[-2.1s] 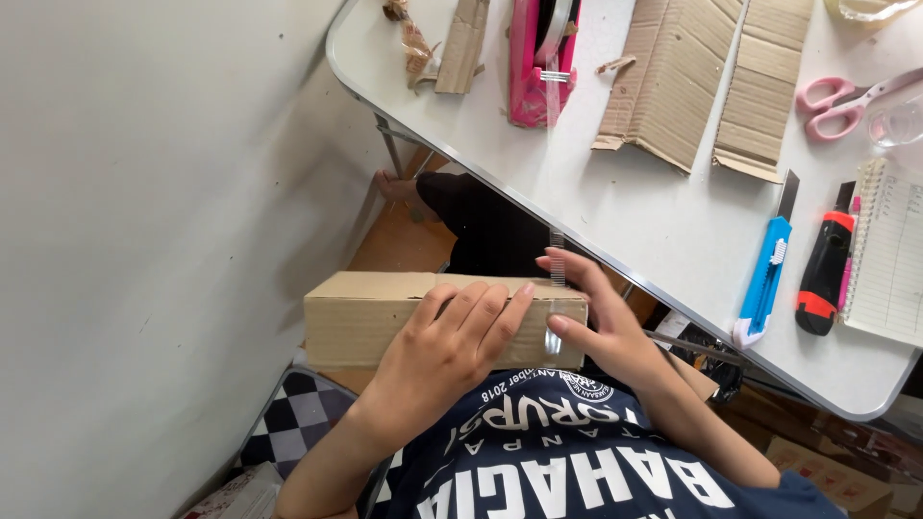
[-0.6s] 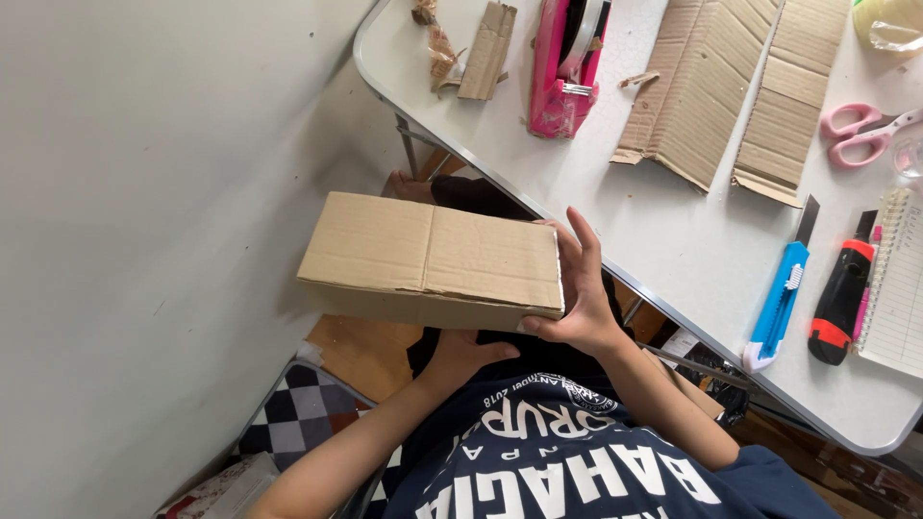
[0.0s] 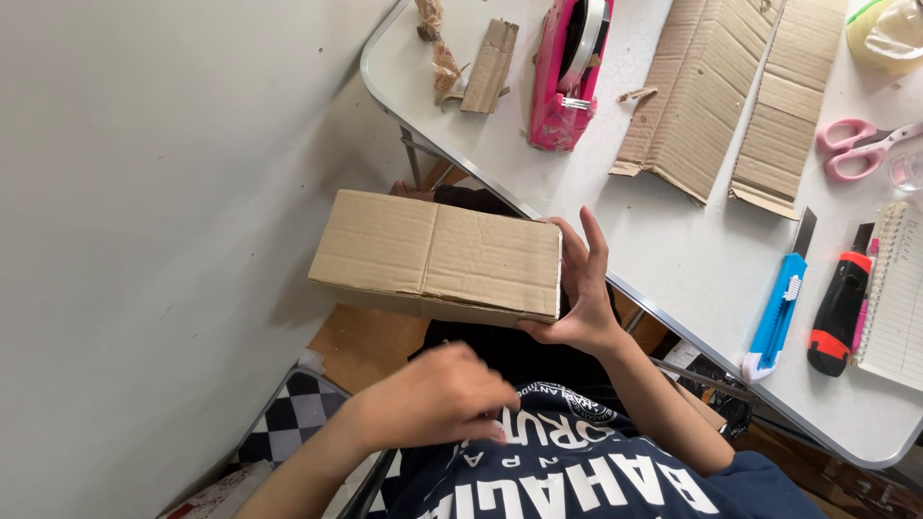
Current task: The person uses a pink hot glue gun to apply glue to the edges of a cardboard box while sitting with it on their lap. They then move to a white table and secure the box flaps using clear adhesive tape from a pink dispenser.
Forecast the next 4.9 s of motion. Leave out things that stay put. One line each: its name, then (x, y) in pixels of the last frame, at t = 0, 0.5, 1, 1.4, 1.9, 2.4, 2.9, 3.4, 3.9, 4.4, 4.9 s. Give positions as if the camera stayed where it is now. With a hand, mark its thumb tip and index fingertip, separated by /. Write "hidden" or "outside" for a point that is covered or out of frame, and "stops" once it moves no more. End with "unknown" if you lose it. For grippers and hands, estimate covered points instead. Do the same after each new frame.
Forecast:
brown cardboard box: (437, 259) (442, 248) (441, 251) (439, 256) (440, 255) (447, 250) (454, 260) (468, 273) (444, 297) (455, 249) (439, 247)
left hand: (507, 442)/(493, 410) (533, 328)/(526, 311) (541, 346)/(534, 306) (547, 347)/(543, 292) (550, 347)/(551, 255) (539, 360)/(554, 231) (499, 329)/(534, 201) (522, 335)/(552, 230) (507, 374)/(529, 290) (493, 308)/(543, 264) (491, 280)/(529, 261)
right hand: (512, 330)/(586, 208) (512, 322)/(594, 210) (510, 328)/(586, 211) (506, 334)/(593, 212) (514, 346)/(596, 213) (513, 341)/(615, 213) (612, 168)/(652, 118) (587, 109)/(589, 101) (601, 77)/(606, 66) (606, 235)/(583, 192) (515, 289)/(534, 221)

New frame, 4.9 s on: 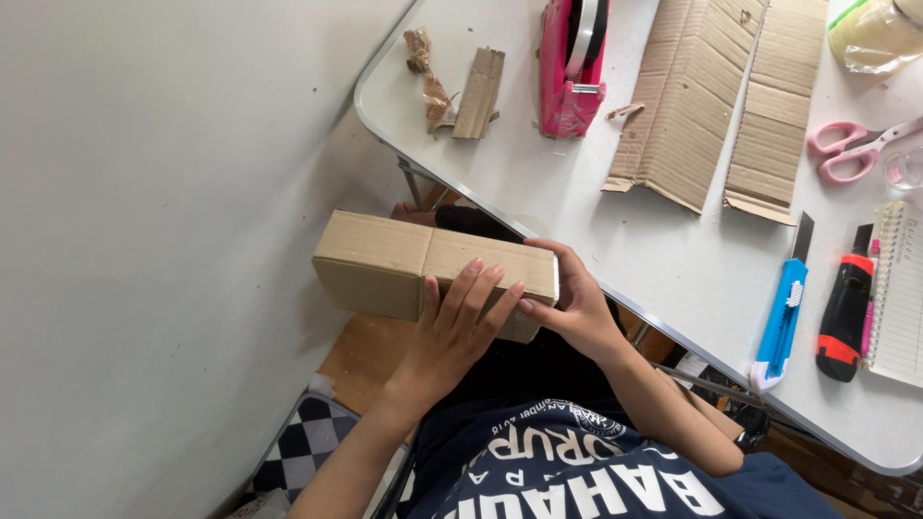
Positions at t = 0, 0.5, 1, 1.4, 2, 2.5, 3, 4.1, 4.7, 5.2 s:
brown cardboard box: (436, 275) (437, 281) (438, 277) (443, 268) (447, 259) (448, 260) (447, 263) (462, 211) (452, 242) (470, 266)
left hand: (489, 304)/(523, 286) (532, 339)/(521, 255) (481, 320)/(479, 231) (459, 273)/(491, 237) (496, 293)/(496, 234) (495, 272)/(501, 232) (475, 258)/(500, 234) (486, 288)/(369, 229) (567, 328)/(449, 291) (531, 296)/(549, 226)
right hand: (513, 312)/(528, 244) (516, 306)/(530, 245) (518, 309)/(530, 241) (525, 297)/(525, 235) (529, 283)/(532, 240) (539, 257)/(534, 240) (542, 246)/(533, 227) (555, 269)/(607, 165) (567, 271)/(586, 176) (648, 102)/(639, 81)

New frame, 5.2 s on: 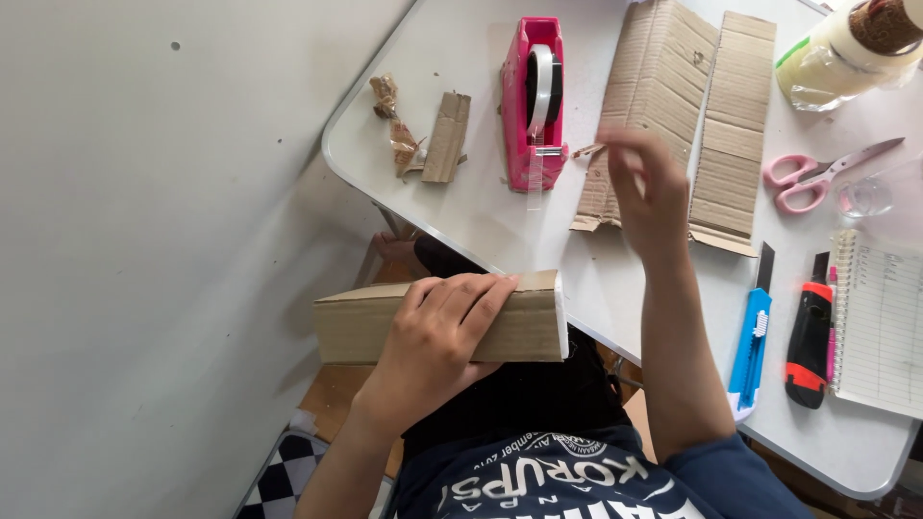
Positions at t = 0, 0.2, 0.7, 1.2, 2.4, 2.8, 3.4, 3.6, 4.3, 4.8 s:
brown cardboard box: (441, 320) (433, 328) (416, 365) (427, 359) (423, 328) (435, 327) (423, 323) stops
pink tape dispenser: (534, 105) (534, 105) (531, 160) (531, 162) (531, 163) (531, 164) (532, 162) (534, 161) (527, 159) (527, 159)
left hand: (504, 345)/(517, 280) (493, 357)/(507, 282) (483, 399)/(495, 319) (493, 392)/(502, 315) (478, 357)/(502, 285) (486, 359)/(513, 287) (482, 362)/(502, 285) (475, 359)/(498, 287) stops
right hand: (609, 151)/(599, 132) (536, 81)/(546, 15) (538, 81)/(546, 62) (535, 123)/(527, 114) (531, 133)/(531, 107) (524, 148)/(531, 106) (521, 163)/(529, 105) (533, 162)/(547, 92) (512, 225)/(506, 234) (518, 226)/(508, 242)

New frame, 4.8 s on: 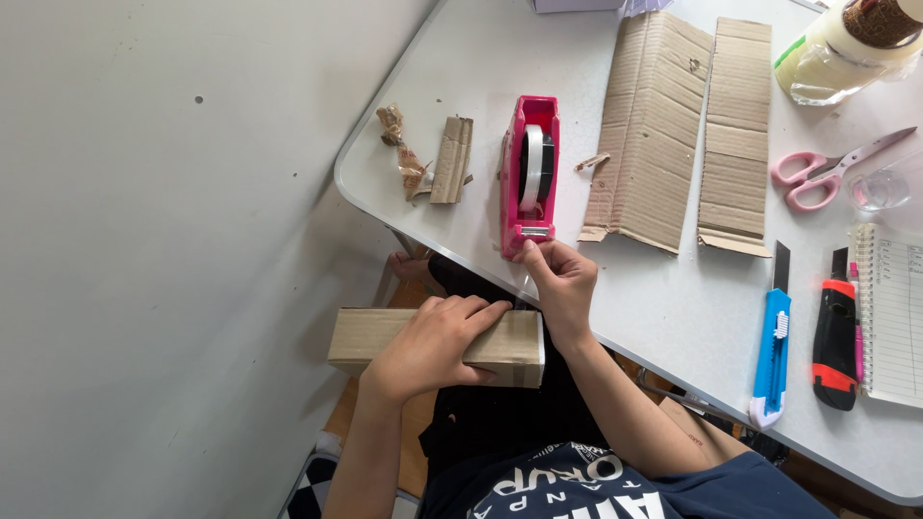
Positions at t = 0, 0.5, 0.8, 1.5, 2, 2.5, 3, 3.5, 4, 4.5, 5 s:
brown cardboard box: (437, 345) (436, 346) (437, 346) (439, 340) (443, 329) (447, 327) (443, 342) (416, 311) (428, 319) (417, 308) (455, 325)
pink tape dispenser: (531, 177) (531, 177) (531, 177) (531, 177) (523, 175) (524, 172) (516, 162) stops
left hand: (487, 381)/(505, 307) (487, 383)/(506, 308) (486, 383)/(506, 308) (486, 378)/(507, 306) (486, 366)/(511, 299) (488, 365)/(514, 298) (482, 381)/(512, 312) (487, 336)/(505, 322) (508, 382)/(530, 357) (520, 400)/(548, 382) (559, 443)/(580, 430)
right hand: (524, 243)/(516, 259) (524, 241)/(518, 263) (529, 241)/(520, 264) (537, 242)/(537, 270) (542, 247)/(535, 275) (541, 248)/(534, 277) (551, 283)/(542, 273) (560, 301)/(558, 282) (557, 318)/(560, 300) (539, 317)/(542, 294) (631, 334)/(601, 268)

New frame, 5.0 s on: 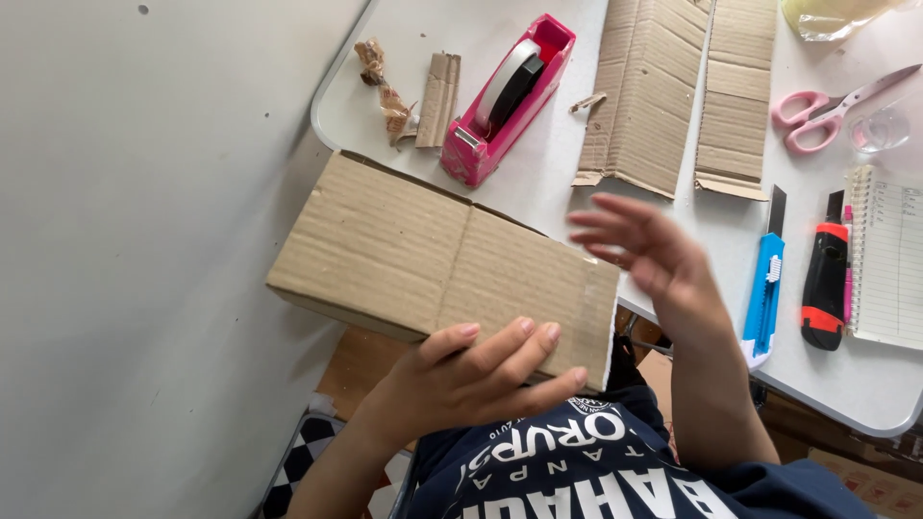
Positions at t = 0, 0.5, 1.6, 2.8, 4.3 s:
brown cardboard box: (446, 270) (442, 253) (723, 117) stops
pink tape dispenser: (506, 101) (506, 101) (504, 122) (515, 158) (519, 158)
left hand: (555, 382)/(578, 365) (530, 363)/(569, 350) (537, 195)/(499, 172) (544, 214)/(541, 213) (537, 211)/(528, 217)
right hand: (631, 267)/(599, 203) (578, 244)/(553, 234) (752, 243)/(823, 213) (564, 185)/(557, 201) (555, 196)/(550, 210)

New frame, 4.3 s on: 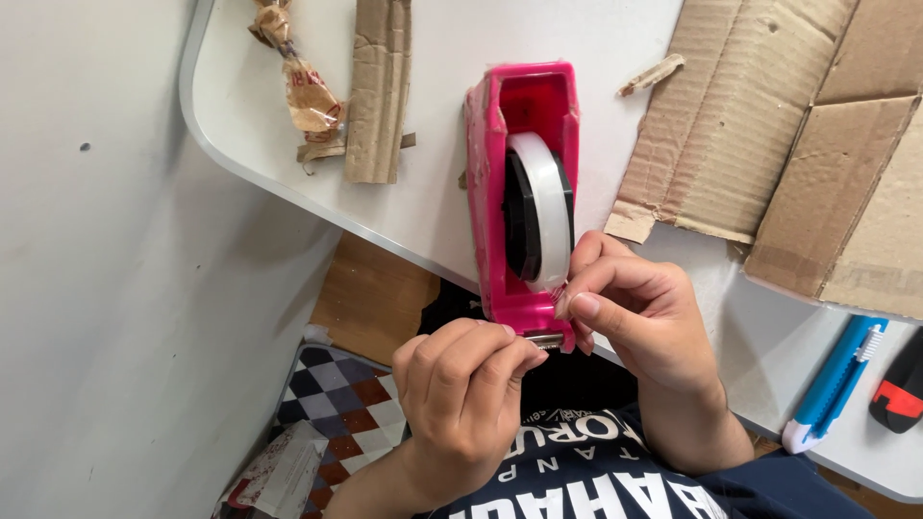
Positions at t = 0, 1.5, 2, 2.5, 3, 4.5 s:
pink tape dispenser: (522, 205) (521, 205) (522, 204) (524, 209) (523, 216) (518, 273)
left hand: (543, 341)/(529, 343) (547, 345)/(539, 346) (541, 390)/(535, 397) (528, 386)/(521, 389) (396, 252)/(393, 251) (361, 259)/(360, 262)
right hand: (575, 300)/(565, 313) (568, 299)/(559, 308) (570, 297)/(560, 309) (573, 297)/(561, 310) (571, 281)/(563, 296) (521, 347)/(545, 278)

